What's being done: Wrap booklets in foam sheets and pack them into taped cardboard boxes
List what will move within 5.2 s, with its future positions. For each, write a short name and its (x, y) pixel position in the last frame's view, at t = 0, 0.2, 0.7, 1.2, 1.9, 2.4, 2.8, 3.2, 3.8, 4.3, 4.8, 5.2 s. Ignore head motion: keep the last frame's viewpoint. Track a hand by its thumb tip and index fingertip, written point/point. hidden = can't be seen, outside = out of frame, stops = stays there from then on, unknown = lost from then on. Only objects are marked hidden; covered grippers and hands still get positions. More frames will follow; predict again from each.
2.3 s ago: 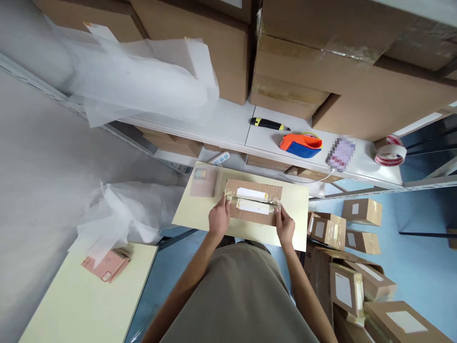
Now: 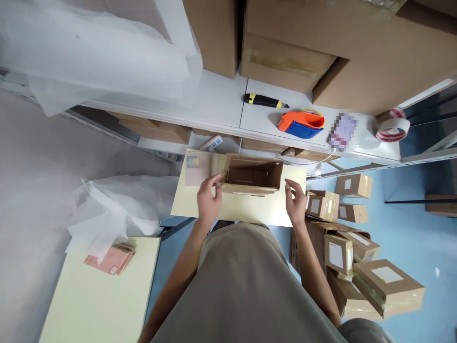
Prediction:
small brown cardboard box with white labels: (251, 175) (253, 175) (252, 181) (246, 174) (230, 167) (250, 173) stops
booklet wrapped in white foam: (197, 170) (197, 170) (197, 170) (197, 170) (197, 170) (196, 167) (197, 168) (177, 165) (246, 180) (274, 184) (284, 187) (279, 182)
left hand: (218, 185)/(222, 175) (241, 184)/(247, 178) (233, 185)/(225, 168) (239, 193)/(228, 171) (209, 176)/(207, 168) (195, 174)/(184, 172) (195, 171)/(189, 171) (173, 171)/(168, 164) (239, 185)/(230, 176) (268, 183)/(259, 170) (273, 185)/(271, 179) (270, 181)/(265, 172)
right hand: (287, 185)/(283, 180) (270, 177)/(267, 169) (276, 186)/(278, 172) (270, 172)/(272, 159) (239, 171)/(250, 160) (171, 187)/(174, 176) (191, 182)/(192, 172) (225, 165)/(229, 156) (275, 178)/(267, 189) (288, 182)/(276, 187) (297, 183)/(283, 187) (303, 184)/(289, 182)

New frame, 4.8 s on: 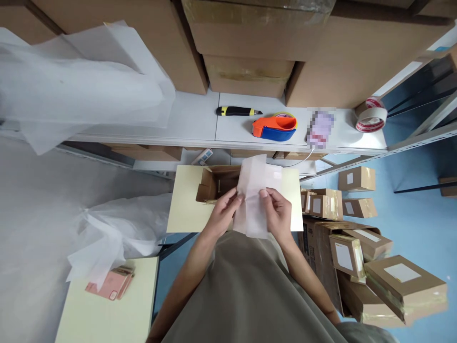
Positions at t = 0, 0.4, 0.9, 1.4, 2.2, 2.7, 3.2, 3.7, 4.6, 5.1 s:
small brown cardboard box with white labels: (223, 184) (223, 184) (223, 184) (223, 184) (223, 184) (223, 184) (229, 183) (230, 191) (234, 186) (235, 190)
booklet wrapped in white foam: (257, 195) (247, 192) (226, 179) (205, 175) (229, 184) (231, 188) (225, 187) (225, 187) (225, 187) hidden
left hand: (245, 194)/(249, 188) (242, 191)/(241, 182) (218, 191)/(232, 178) (219, 197)/(207, 169) (217, 179)/(228, 177) (221, 188)/(228, 185) (211, 190)/(206, 178) (211, 189)/(211, 181) (226, 205)/(222, 195) (222, 191)/(207, 174)
right hand: (264, 190)/(256, 196) (265, 192)/(257, 190) (227, 199)/(230, 185) (239, 195)/(220, 174) (246, 179)/(239, 177) (248, 183)/(243, 184) (261, 182)/(259, 175) (252, 202)/(249, 187) (250, 190)/(250, 183) (258, 189)/(261, 173)

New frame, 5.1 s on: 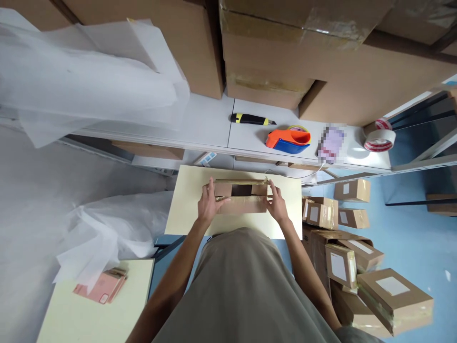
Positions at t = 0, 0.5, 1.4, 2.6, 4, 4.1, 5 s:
small brown cardboard box with white labels: (241, 196) (242, 194) (253, 201) (254, 202) (254, 202) (254, 202) (258, 195)
orange and blue tape dispenser: (288, 140) (288, 140) (288, 140) (287, 137) (220, 205) (218, 206) (220, 214)
left hand: (227, 197)/(213, 178) (223, 196)/(219, 188) (232, 198)/(231, 194) (269, 163)/(273, 154) (181, 204)/(194, 190) (177, 204)/(192, 195) (200, 203)/(210, 206)
right hand: (265, 197)/(268, 182) (264, 198)/(265, 190) (278, 201)/(275, 199) (284, 145)/(290, 133) (218, 217)/(229, 204) (216, 218)/(227, 205) (214, 219)/(233, 217)

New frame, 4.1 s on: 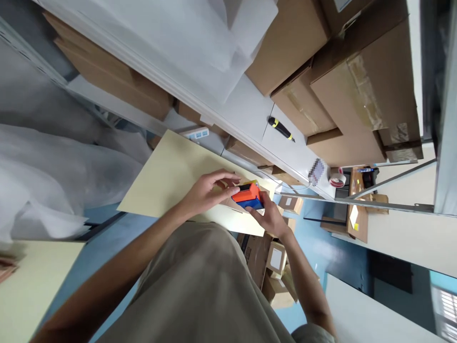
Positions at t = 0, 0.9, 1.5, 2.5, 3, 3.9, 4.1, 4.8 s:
small brown cardboard box with white labels: (233, 200) (241, 192) (241, 196) (243, 195) (240, 196) (234, 195) stops
orange and blue tape dispenser: (248, 196) (246, 206) (268, 198) (255, 200) (267, 205) (253, 201) (252, 201) (276, 213)
left hand: (242, 187)/(242, 181) (230, 189)/(227, 193) (222, 181)/(218, 185) (226, 197)/(237, 186) (226, 197)/(231, 185) (227, 188)/(223, 185) (225, 186)/(221, 186) (223, 186)/(219, 184)
right hand: (247, 207)/(252, 197) (240, 208)/(252, 209) (259, 195)/(274, 206) (247, 199)/(265, 206) (261, 206)/(276, 212) (257, 203)/(260, 199) (256, 202)/(258, 200) (279, 216)/(282, 215)

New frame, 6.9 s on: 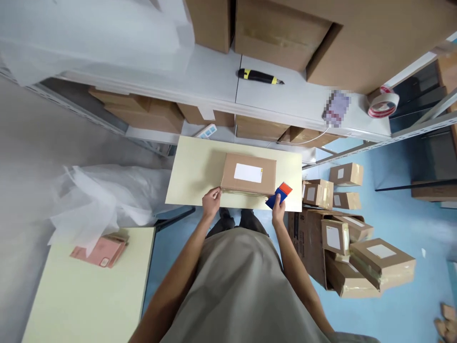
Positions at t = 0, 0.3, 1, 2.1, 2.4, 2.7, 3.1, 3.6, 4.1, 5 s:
orange and blue tape dispenser: (279, 195) (277, 203) (264, 219) (288, 222) (295, 222) (293, 204) (287, 197) (288, 199) (287, 202) (291, 202)
left hand: (220, 191)/(222, 189) (206, 198)/(208, 189) (241, 216)/(249, 207) (279, 217)/(277, 218) (272, 215)/(270, 216) (255, 199)/(254, 200) (251, 192)/(251, 192) (255, 193)/(253, 195) (261, 184)/(259, 185) (261, 186)/(248, 179)
right hand: (280, 193)/(274, 197) (276, 203)/(273, 205) (260, 227)/(267, 220) (290, 228)/(290, 217) (298, 228)/(298, 217) (293, 210)/(297, 200) (286, 202)/(292, 195) (285, 204)/(291, 199) (283, 208)/(288, 202) (289, 209)/(292, 203)

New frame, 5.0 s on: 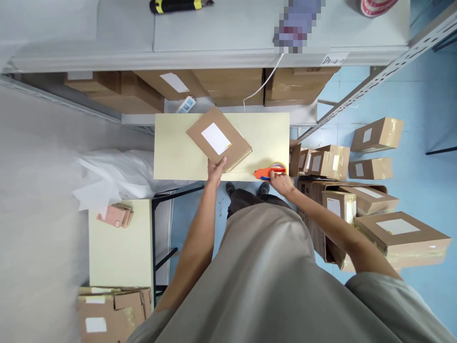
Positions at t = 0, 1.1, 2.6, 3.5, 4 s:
small brown cardboard box with white labels: (218, 139) hidden (211, 141) (214, 142) (208, 140)
orange and blue tape dispenser: (270, 172) (232, 162) (242, 164) (263, 154) (251, 159)
right hand: (266, 181)/(272, 174) (236, 166)/(233, 164) (242, 171)/(240, 168) (258, 161)/(264, 152) (250, 162)/(257, 160)

